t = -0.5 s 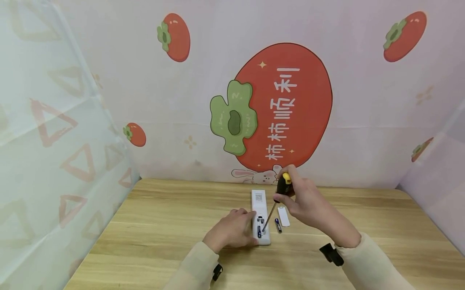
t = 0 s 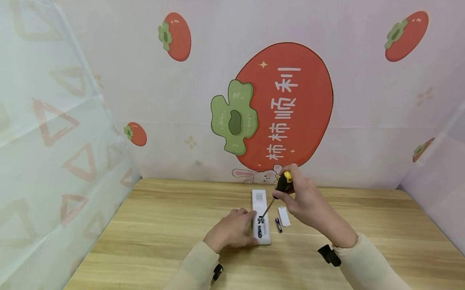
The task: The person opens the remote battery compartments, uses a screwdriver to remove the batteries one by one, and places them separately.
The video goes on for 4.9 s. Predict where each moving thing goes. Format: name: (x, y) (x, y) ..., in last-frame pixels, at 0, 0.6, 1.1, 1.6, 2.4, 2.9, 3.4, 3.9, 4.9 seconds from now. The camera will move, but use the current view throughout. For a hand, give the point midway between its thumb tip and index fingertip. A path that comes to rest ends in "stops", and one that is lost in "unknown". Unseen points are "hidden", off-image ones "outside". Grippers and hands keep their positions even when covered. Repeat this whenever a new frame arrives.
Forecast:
blue and silver battery: (259, 231) (260, 232) (258, 233) (258, 231) (258, 230) (263, 224) stops
right hand: (273, 187) (273, 188) (275, 189) (279, 186) (278, 189) (275, 193) (273, 196) (270, 197) (266, 197)

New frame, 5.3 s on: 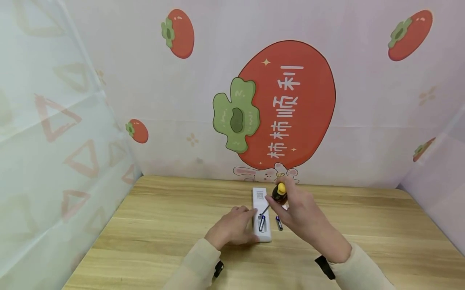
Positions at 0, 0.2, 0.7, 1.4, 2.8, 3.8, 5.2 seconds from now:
black and yellow screwdriver: (272, 202) (273, 204) (273, 207) (270, 211) (273, 204) (273, 203) (277, 201)
blue and silver battery: (262, 223) (262, 224) (262, 224) (262, 222) (263, 212) (263, 211) (279, 211)
right hand: (267, 194) (268, 196) (267, 200) (262, 207) (268, 199) (267, 196) (273, 194)

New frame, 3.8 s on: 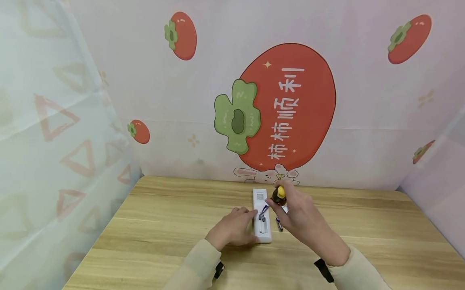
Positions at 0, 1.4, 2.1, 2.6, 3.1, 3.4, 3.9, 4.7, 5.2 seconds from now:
black and yellow screwdriver: (274, 203) (277, 201) (290, 198) (312, 200) (324, 205) (326, 206) (328, 204) (317, 217) (314, 224)
blue and silver battery: (264, 212) (280, 212) stops
right hand: (268, 197) (274, 195) (292, 186) (317, 180) (327, 180) (329, 181) (330, 180) (324, 193) (321, 200)

